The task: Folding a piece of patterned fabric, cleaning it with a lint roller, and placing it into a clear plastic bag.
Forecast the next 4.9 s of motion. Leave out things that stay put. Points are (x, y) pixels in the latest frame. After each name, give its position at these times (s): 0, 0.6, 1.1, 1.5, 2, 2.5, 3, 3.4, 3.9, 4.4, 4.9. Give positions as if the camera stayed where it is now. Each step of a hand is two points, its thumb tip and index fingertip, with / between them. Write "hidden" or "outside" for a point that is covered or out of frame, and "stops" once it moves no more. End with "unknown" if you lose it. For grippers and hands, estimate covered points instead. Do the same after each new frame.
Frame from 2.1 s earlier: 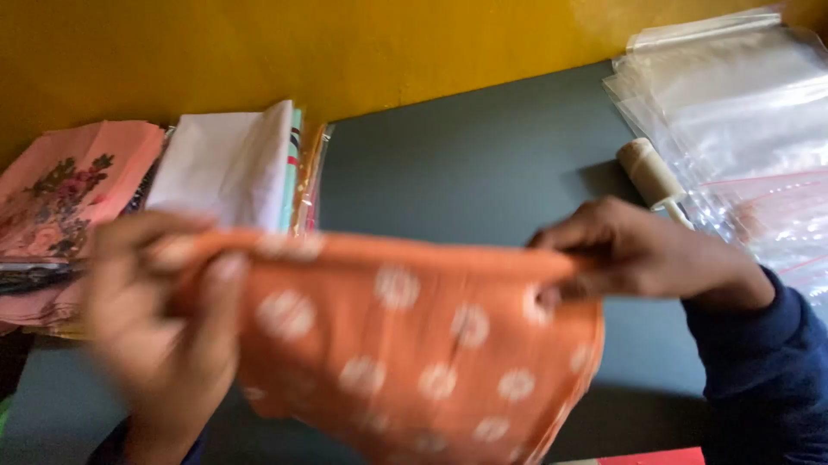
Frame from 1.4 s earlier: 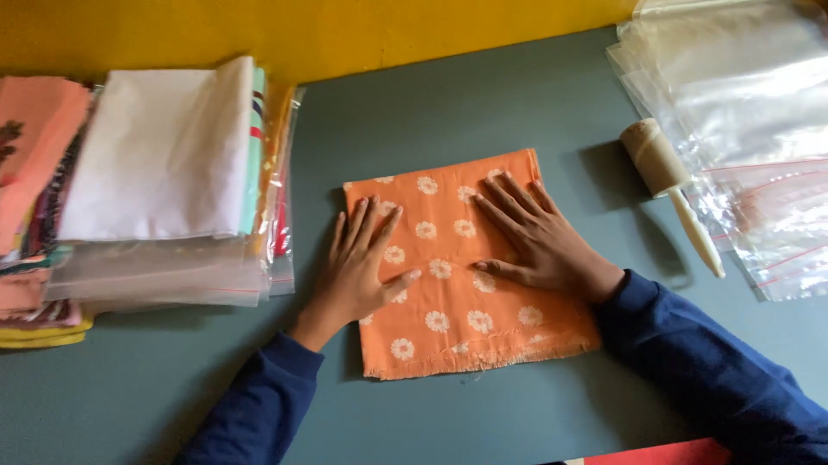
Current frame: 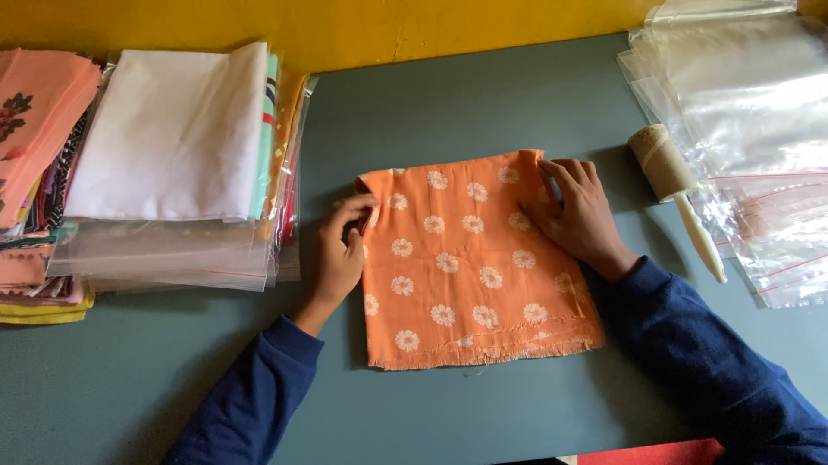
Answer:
orange floral fabric: (466, 264) (466, 262) (477, 261) (476, 253) (480, 248) (498, 238) (469, 277) (462, 283) (444, 275) stops
left hand: (351, 235)/(378, 202) (398, 231)/(368, 218) (394, 207)/(417, 172) (414, 200)/(428, 148) (434, 210)/(419, 150) (462, 355)/(468, 298) (432, 458)/(457, 397) (413, 425)/(363, 354) (343, 420)/(328, 333) (369, 377)/(354, 305) (407, 335)/(382, 260)
right hand: (525, 207)/(539, 166) (524, 207)/(540, 168) (495, 216)/(521, 148) (500, 238)/(485, 150) (590, 197)/(572, 204) (552, 91)/(565, 81) (456, 117)/(451, 116) (471, 189)/(472, 151) (470, 188)/(464, 139) (440, 176)/(444, 128) (508, 173)/(514, 108)

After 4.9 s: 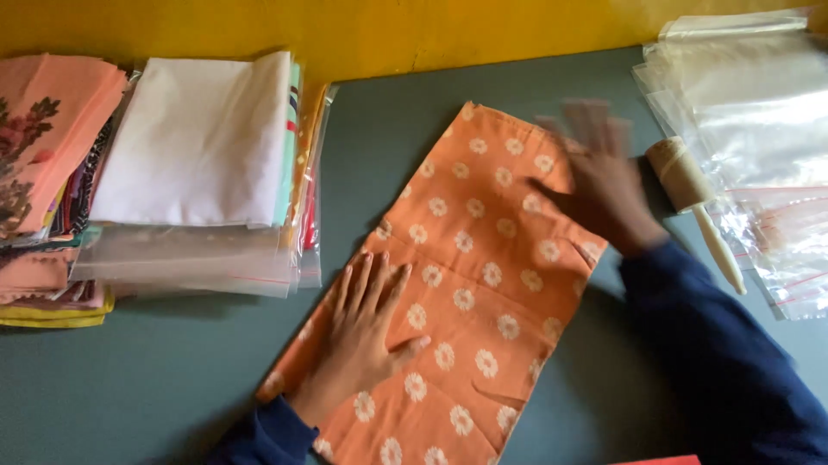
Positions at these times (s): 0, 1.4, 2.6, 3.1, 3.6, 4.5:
lint roller: (691, 198) (587, 175) (581, 205) (585, 241) (584, 248) (589, 184)
left hand: (428, 339)/(405, 264) (434, 351)/(401, 256) (457, 429)/(479, 337) (455, 433)/(479, 335) (454, 432)/(475, 329) (447, 369)/(430, 276)
right hand: (529, 180)/(537, 117) (603, 207)/(584, 163) (613, 213)/(588, 199) (625, 266)/(596, 247) (626, 274)/(597, 254) (612, 221)/(602, 192)

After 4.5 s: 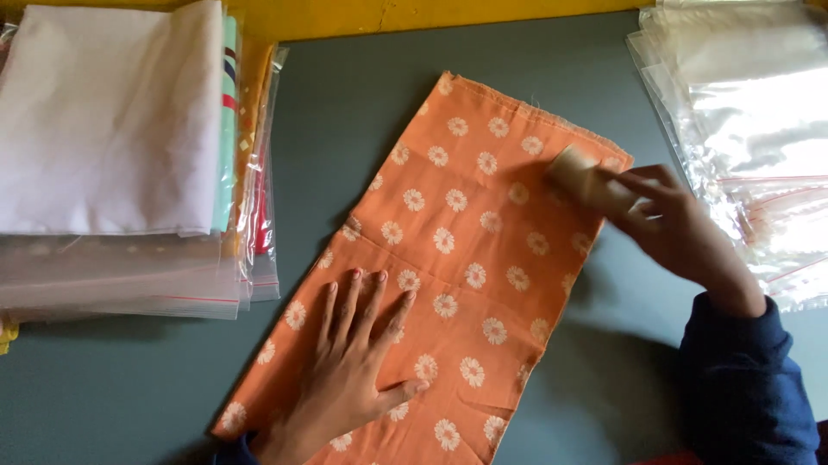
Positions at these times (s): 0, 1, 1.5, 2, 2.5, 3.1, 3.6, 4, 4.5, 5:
lint roller: (598, 191) (515, 161) (461, 149) (418, 205) (378, 296) (340, 308) (317, 441) (392, 246) (332, 333) (283, 440)
left hand: (430, 386)/(409, 289) (431, 382)/(377, 281) (412, 354)/(350, 269) (333, 293)/(334, 257) (249, 308)/(257, 239) (192, 419)/(247, 278) (262, 309)/(283, 291) (238, 297)/(262, 271) (246, 299)/(278, 278) (265, 287)/(301, 282)
right hand: (606, 219)/(596, 186) (535, 171)/(518, 149) (456, 162)/(465, 153) (442, 228)/(410, 187) (416, 329)/(380, 277) (376, 351)/(341, 319) (363, 447)/(310, 423) (423, 293)/(374, 244) (369, 364)/(323, 348) (335, 443)/(289, 442)

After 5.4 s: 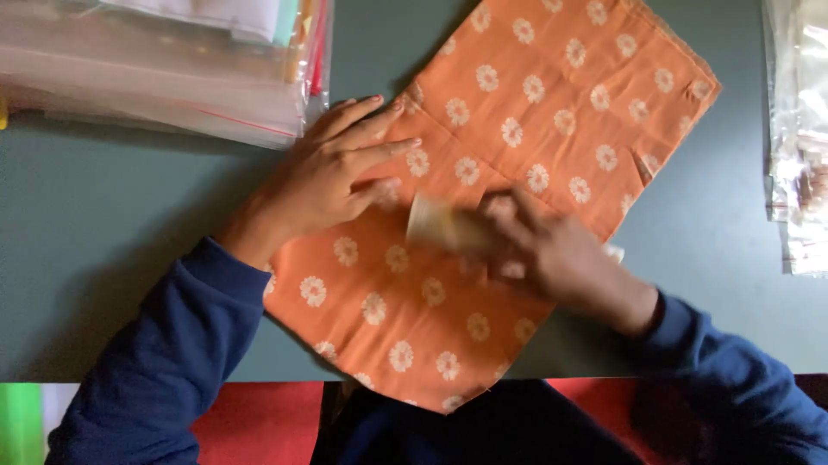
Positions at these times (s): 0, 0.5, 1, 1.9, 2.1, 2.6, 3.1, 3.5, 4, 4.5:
lint roller: (466, 230) (479, 289) (569, 239) (601, 167) (633, 107) (492, 96) outside outside (760, 37) (774, 102)
left hand: (386, 177)/(417, 142) (389, 178)/(414, 137) (444, 291)/(466, 173) (443, 291)/(470, 175) (443, 290)/(469, 176) (443, 301)/(452, 169) (444, 308)/(445, 171) (444, 308)/(443, 172) (426, 230)/(421, 149) (390, 186)/(392, 131)
right hand: (488, 268)/(472, 225) (501, 324)/(495, 277) (596, 274)/(596, 224) (632, 180)/(628, 142) (640, 132)/(640, 80) (518, 122)/(489, 65) (555, 32)/outside (591, 10)/outside (741, 61)/(781, 15) (749, 126)/(820, 83)

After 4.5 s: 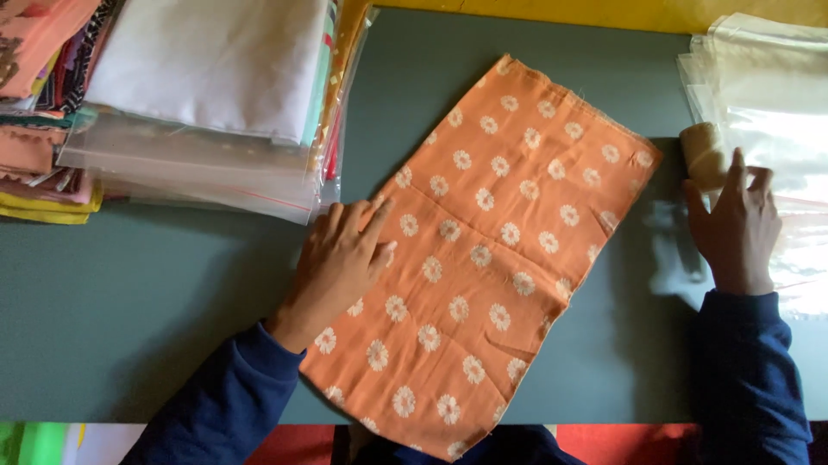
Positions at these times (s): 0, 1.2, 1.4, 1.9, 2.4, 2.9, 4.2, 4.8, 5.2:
orange floral fabric: (479, 256) (472, 277) (469, 290) (538, 171) (502, 185) (504, 185) (517, 187) stops
lint roller: (706, 165) (714, 180) stops
left hand: (388, 245)/(388, 201) (271, 372)/(303, 354) (250, 375)/(286, 334) (486, 39)/(459, 47) (475, 80)/(472, 80) (474, 77)/(475, 76) (506, 103)/(510, 73) (485, 89)/(475, 78) (488, 88)/(482, 78)
right hand: (691, 185)/(736, 149) outside outside/(515, 464) (692, 157)/(705, 192) (625, 161)/(633, 170) (642, 155)/(637, 161) (595, 177)/(615, 133) (631, 146)/(630, 140) (625, 152)/(634, 146)

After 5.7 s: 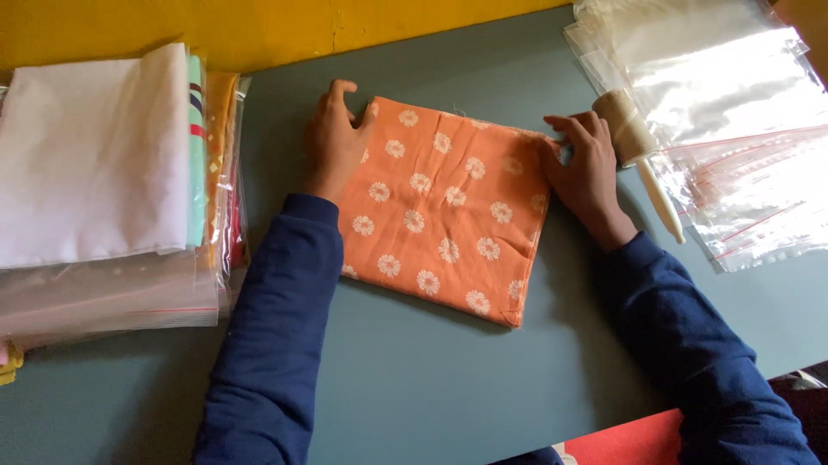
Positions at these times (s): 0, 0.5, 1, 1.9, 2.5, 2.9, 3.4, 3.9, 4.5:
orange floral fabric: (440, 209) (440, 209) (438, 213) (443, 289) stops
lint roller: (635, 151) (631, 130) (635, 130) (382, 284) (372, 280) (455, 159) (466, 236) (476, 237) (496, 184)
left hand: (376, 104)/(357, 90) (385, 166)/(361, 125) (484, 323)/(488, 253) (378, 321)/(331, 261) (394, 340)/(325, 262) (395, 345)/(323, 261) stops
right hand: (542, 139)/(547, 120) (592, 164)/(636, 105) (625, 162)/(640, 102) (434, 289)/(391, 262) (419, 298)/(402, 272) (487, 185)/(458, 149) (497, 255)/(467, 226) (520, 255)/(500, 235) (516, 212)/(502, 187)

